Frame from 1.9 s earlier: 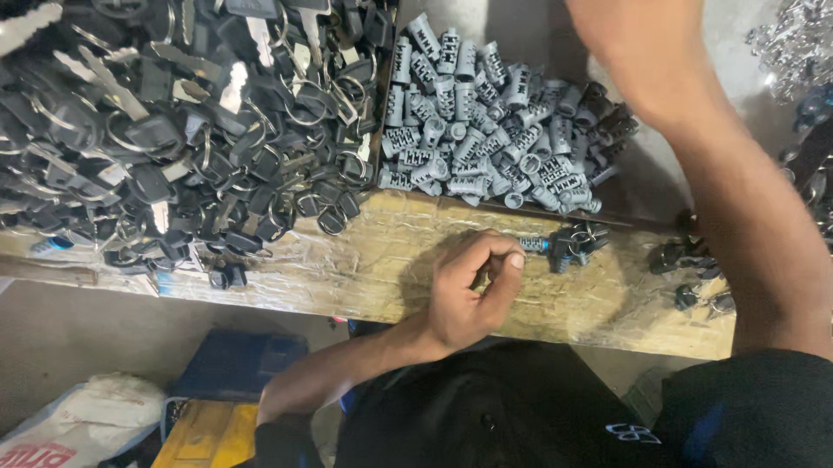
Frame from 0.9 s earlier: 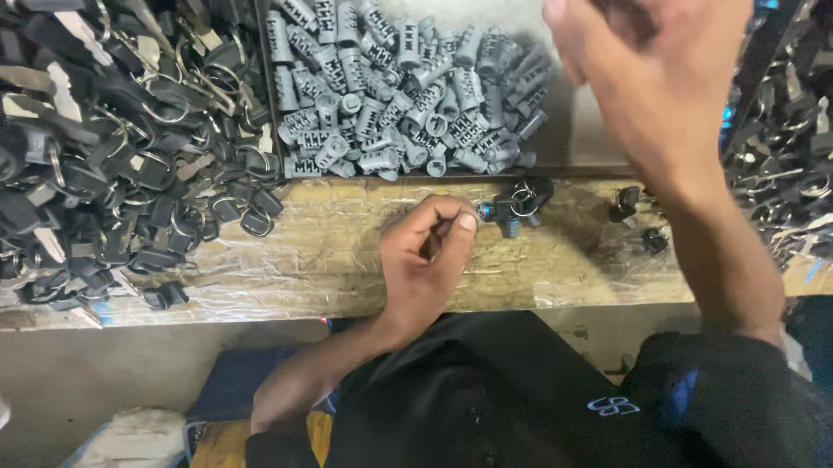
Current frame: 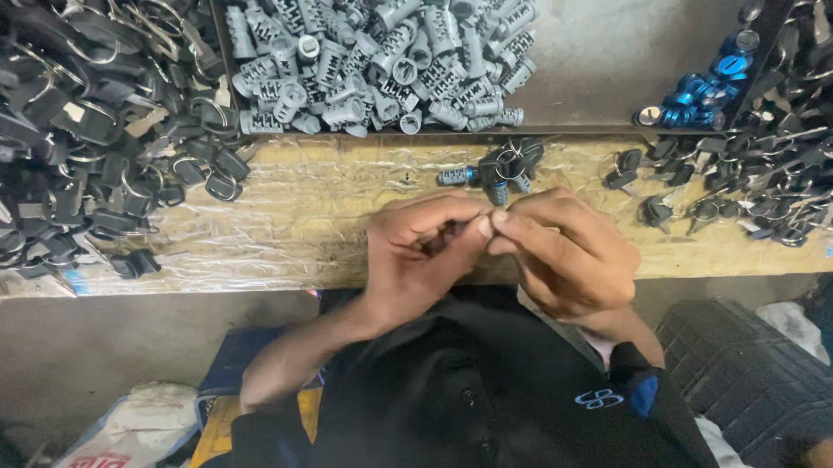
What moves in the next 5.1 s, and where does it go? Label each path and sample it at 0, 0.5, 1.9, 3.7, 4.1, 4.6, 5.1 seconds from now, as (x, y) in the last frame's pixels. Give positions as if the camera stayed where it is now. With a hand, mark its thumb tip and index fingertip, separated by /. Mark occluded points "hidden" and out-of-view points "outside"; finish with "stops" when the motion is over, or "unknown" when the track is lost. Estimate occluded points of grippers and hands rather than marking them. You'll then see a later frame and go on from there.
grey slotted lock cylinder: hidden hidden (513, 239) (450, 211) (454, 209) (473, 214) (480, 230)
blue metal lock cap: hidden hidden hidden hidden (632, 31) (585, 57) (565, 125)
left hand: (489, 221)/(496, 219) (472, 208)/(479, 210) (499, 228)/(497, 244) (442, 207)/(448, 193) (449, 210)/(453, 194) (469, 217)/(469, 205) (476, 232)/(475, 221)
right hand: (505, 234)/(520, 212) (541, 54)/(541, 16) (527, 229)/(512, 216) (750, 31)/(766, 22) (659, 79)/(671, 28) (587, 94)/(618, 75) (563, 139)/(566, 136)

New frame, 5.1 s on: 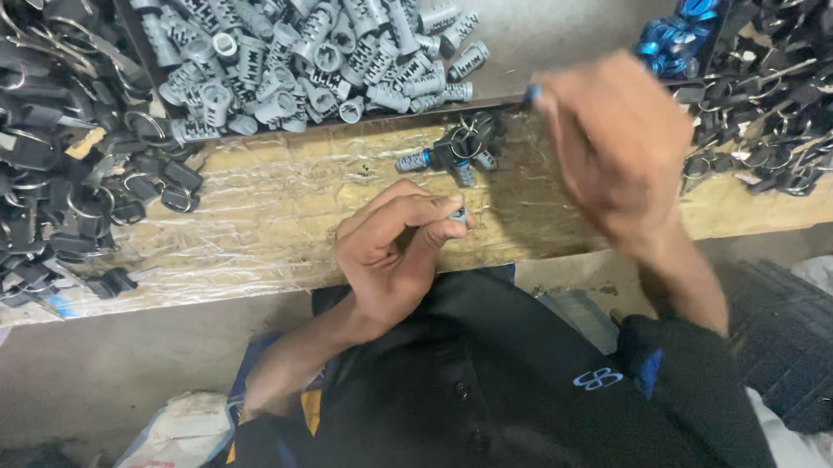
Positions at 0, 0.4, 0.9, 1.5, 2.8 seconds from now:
bunch of black-headed keys with lock cylinders: (458, 146) (458, 146) (458, 146) (489, 182) (473, 148)
grey slotted lock cylinder: (458, 214) (455, 274) (417, 224) (419, 206) (433, 170)
blue metal lock cap: (534, 94) (467, 262) (422, 220) (430, 204) (451, 167)
left hand: (454, 217)/(452, 206) (461, 258)/(455, 241) (430, 219)/(431, 204) (436, 211)/(441, 191) (421, 187)/(419, 173)
right hand: (536, 109)/(537, 105) (463, 275)/(478, 257) (507, 192)/(469, 199) (502, 180)/(504, 167) outside

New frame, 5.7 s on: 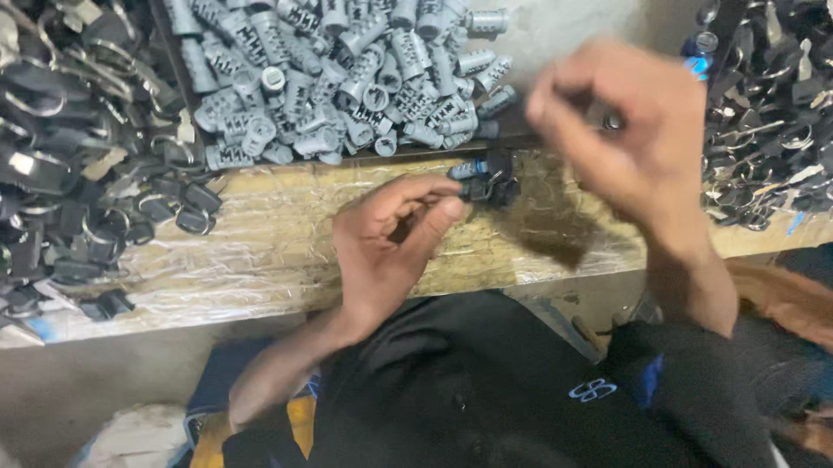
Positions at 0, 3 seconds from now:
left hand: (451, 207)/(452, 184) (432, 205)/(434, 208)
right hand: (547, 112)/(548, 104) outside

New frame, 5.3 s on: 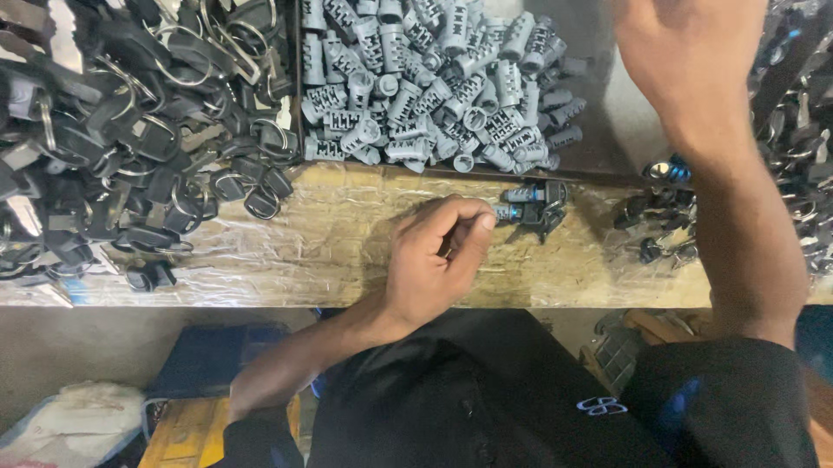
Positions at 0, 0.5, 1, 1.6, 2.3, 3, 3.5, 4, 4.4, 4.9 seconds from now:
grey slotted lock cylinder: hidden hidden hidden hidden hidden hidden (545, 268) (516, 261) (522, 274) (463, 233)
left hand: (490, 219)/(488, 217) (486, 220)/(484, 220) (481, 216)/(482, 220) (496, 257)/(506, 244) (491, 247)/(502, 239) (477, 228)/(487, 241) (524, 258)/(532, 273) (504, 255)/(494, 261) (528, 282)/(516, 264) (457, 231)/(455, 223)
right hand: (650, 2)/outside (636, 36)/(630, 36) (630, 37)/(642, 39) (518, 253)/(537, 261) (510, 247)/(515, 227) (635, 114)/(653, 97) (549, 273)/(561, 249) (515, 265)/(531, 242) (504, 269)/(530, 249) unknown

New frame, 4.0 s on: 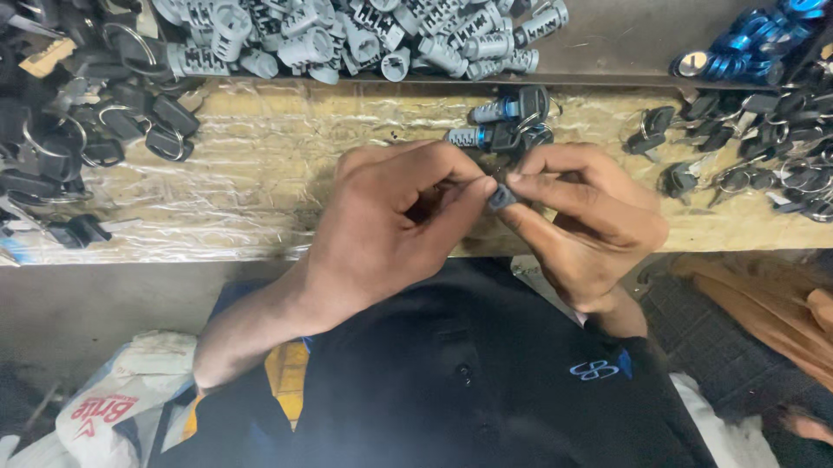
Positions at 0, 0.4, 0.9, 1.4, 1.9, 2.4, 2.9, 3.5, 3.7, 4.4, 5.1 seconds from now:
grey slotted lock cylinder: (501, 198) (502, 211) (436, 167) (441, 177) (441, 172) (444, 172) (439, 158) (510, 250) (476, 273) (480, 255) (461, 230)
blue metal lock cap: hidden hidden hidden hidden outside outside outside (518, 238) (511, 242) (488, 253) (589, 137)
left hand: (480, 189)/(469, 198) (507, 220)/(489, 198) (429, 165)/(426, 155) (436, 179)/(429, 169) (440, 174)/(433, 160) (439, 173)/(437, 165) (437, 160)/(434, 149) (497, 241)/(504, 235) (488, 255)/(489, 234) (486, 258)/(494, 244) (435, 219)/(463, 205)
right hand: (505, 204)/(521, 173) (486, 208)/(513, 180) unknown

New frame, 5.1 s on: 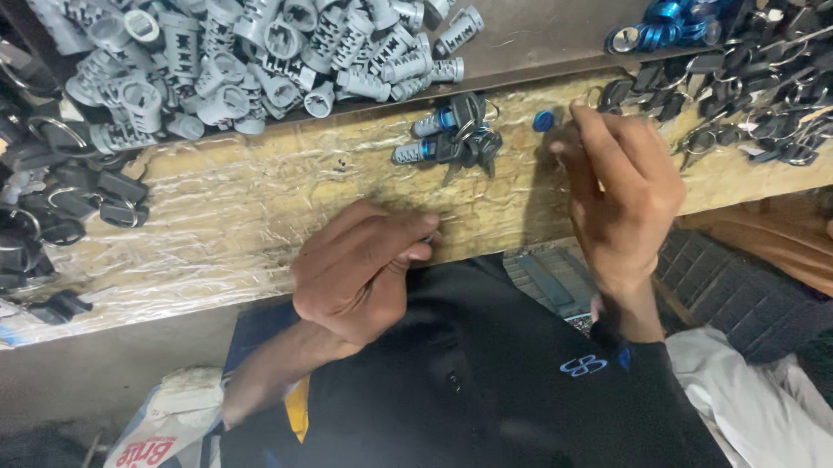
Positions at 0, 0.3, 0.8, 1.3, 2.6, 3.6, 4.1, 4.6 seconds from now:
bunch of black-headed keys with lock cylinders: (463, 135) (463, 135) (463, 135) (463, 135) (433, 223) (477, 182) (458, 183) (458, 183)
grey slotted lock cylinder: (427, 239) (443, 240) (456, 281) (431, 241) hidden hidden hidden hidden
blue metal lock cap: (544, 121) (546, 116) (473, 265) (436, 236) hidden hidden hidden hidden
left hand: (402, 232)/(422, 215) (422, 226)/(433, 214) (460, 258)/(463, 250) (448, 244)/(456, 224) (404, 194)/(416, 180) (460, 220)/(471, 206) (416, 173)/(409, 167) (416, 176)/(420, 181)
right hand: (563, 140)/(578, 111) (547, 141)/(555, 112) (477, 267)/(477, 246) (458, 243)/(459, 235) (455, 176)/(437, 156) (511, 195)/(507, 201) unknown

